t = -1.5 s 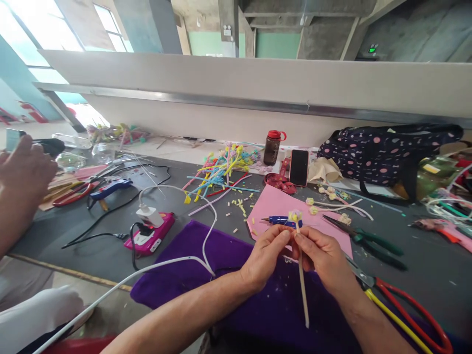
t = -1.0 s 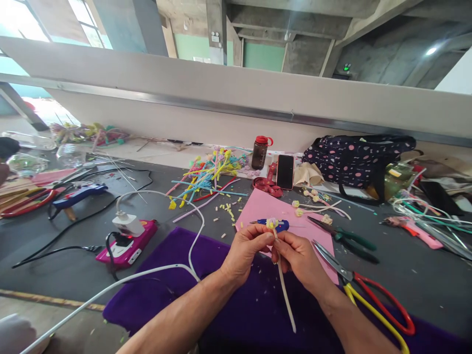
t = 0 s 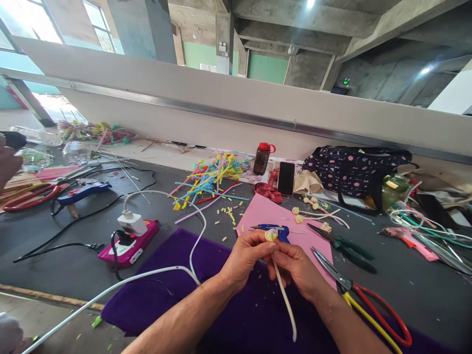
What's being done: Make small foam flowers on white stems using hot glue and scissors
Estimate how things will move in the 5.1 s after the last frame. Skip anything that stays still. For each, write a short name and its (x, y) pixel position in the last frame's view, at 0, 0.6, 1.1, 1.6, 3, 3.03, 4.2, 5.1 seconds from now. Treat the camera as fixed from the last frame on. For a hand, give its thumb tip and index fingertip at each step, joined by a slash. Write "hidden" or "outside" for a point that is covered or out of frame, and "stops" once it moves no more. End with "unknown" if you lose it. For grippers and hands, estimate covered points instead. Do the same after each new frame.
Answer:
small flower on white stem: (280, 281) (270, 280) (271, 282) (258, 279) (259, 300) (258, 300) (246, 276) (257, 281)
small pale yellow petal piece: hidden hidden hidden hidden hidden hidden (228, 211) (276, 241)
left hand: (278, 244)/(279, 249) (271, 245)/(268, 249) (270, 244)/(269, 254) (266, 232)/(271, 242) (276, 289)/(288, 294) (274, 287)/(286, 293) (256, 254)/(269, 257) (266, 233)/(268, 243)
right hand: (271, 251)/(266, 262) (264, 279)/(259, 290) (265, 272)/(260, 282) (267, 268)/(264, 279) (268, 245)/(267, 252) (265, 244)/(265, 251) (232, 211)/(230, 214) (276, 246)/(276, 243)

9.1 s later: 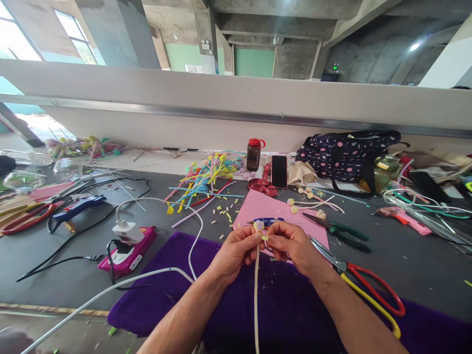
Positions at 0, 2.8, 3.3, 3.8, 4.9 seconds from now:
left hand: (262, 234)/(263, 242) (262, 232)/(261, 239) (263, 233)/(261, 240) (261, 233)/(261, 243) (253, 231)/(255, 238)

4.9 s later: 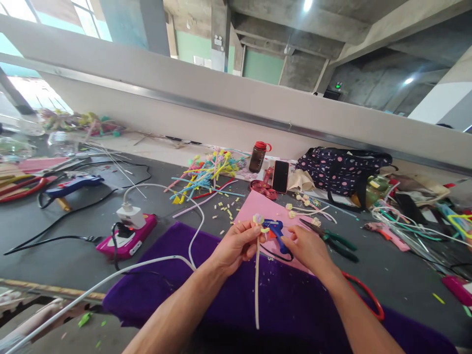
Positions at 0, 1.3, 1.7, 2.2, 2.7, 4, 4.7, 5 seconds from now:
blue hot glue gun: (276, 228) (296, 231) (289, 237) stops
small pale yellow petal piece: (265, 231) (254, 219) hidden hidden hidden hidden hidden hidden
left hand: (262, 228)/(262, 235) (253, 219)/(254, 227) (253, 218)/(254, 228) stops
right hand: (287, 240)/(289, 240) (291, 253)/(288, 238) (284, 256)/(280, 241) (284, 255)/(279, 244) (283, 255)/(280, 242) (284, 253)/(281, 241) stops

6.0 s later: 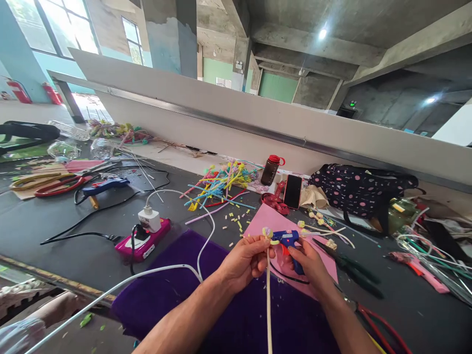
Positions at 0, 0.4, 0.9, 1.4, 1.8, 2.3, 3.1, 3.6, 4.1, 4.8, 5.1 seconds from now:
small flower on white stem: (268, 286) (262, 288) (254, 298) (246, 303) (247, 306) (246, 305) (246, 303) (241, 301) (236, 294) (250, 287) (268, 282)
small pale yellow petal piece: (274, 243) (277, 248) (291, 246) (286, 255) (285, 259) (286, 261) (286, 261) (285, 259) (285, 261) (278, 242) (269, 231)
left hand: (271, 240)/(271, 249) (274, 245)/(274, 257) (281, 255)/(284, 267) (286, 262)/(288, 275) (287, 265)/(288, 278) (286, 269)/(288, 279) (287, 265)/(286, 278) (285, 264)/(284, 276) (283, 262)/(283, 274) (275, 246)/(278, 258) (270, 237)/(275, 243)
right hand: (290, 246)/(288, 241) (290, 255)/(286, 246) (296, 246)/(292, 250) (292, 254)/(290, 258) (290, 257)/(288, 262) (290, 258)/(289, 264) (289, 258)/(289, 263) (290, 257)/(286, 261) (289, 258)/(279, 254) (292, 241)/(285, 229) (275, 251)/(273, 263)

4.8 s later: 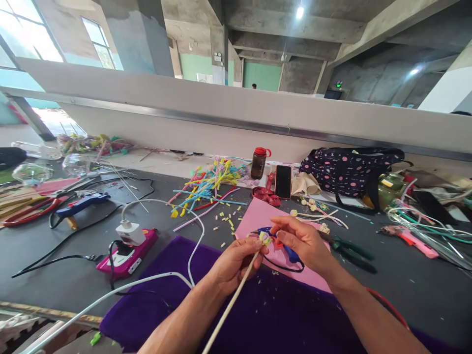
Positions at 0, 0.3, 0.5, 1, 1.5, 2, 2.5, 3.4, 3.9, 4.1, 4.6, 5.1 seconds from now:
small flower on white stem: (239, 288) (256, 281) (250, 281) (260, 279) (264, 276) (267, 278) (278, 277) (274, 282) (276, 284) (275, 284) (270, 289) (260, 283)
small pale yellow petal piece: (265, 238) (255, 228) (258, 228) (263, 223) (267, 221) (266, 222) (268, 221) (267, 224) (266, 224) (265, 225) (259, 235) (262, 234)
left hand: (262, 242)/(267, 254) (256, 234)/(262, 239) (259, 234)/(264, 241) (262, 240)/(265, 235) (258, 237)/(259, 240) (259, 239)/(260, 245) (256, 238)/(259, 242) (259, 241)/(262, 243) (260, 239)/(261, 247) (261, 241)/(259, 253) (262, 242)/(261, 250) (263, 242)/(262, 249)
right hand: (278, 235)/(270, 224) (261, 248)/(261, 260) (255, 249)/(255, 257) (262, 241)/(264, 252) (267, 239)/(269, 248) (268, 242)/(269, 250) (271, 240)/(272, 249) (270, 244)/(271, 251) (270, 244)/(270, 252) (268, 245)/(270, 253) (262, 252)/(265, 259) (272, 239)/(272, 240)

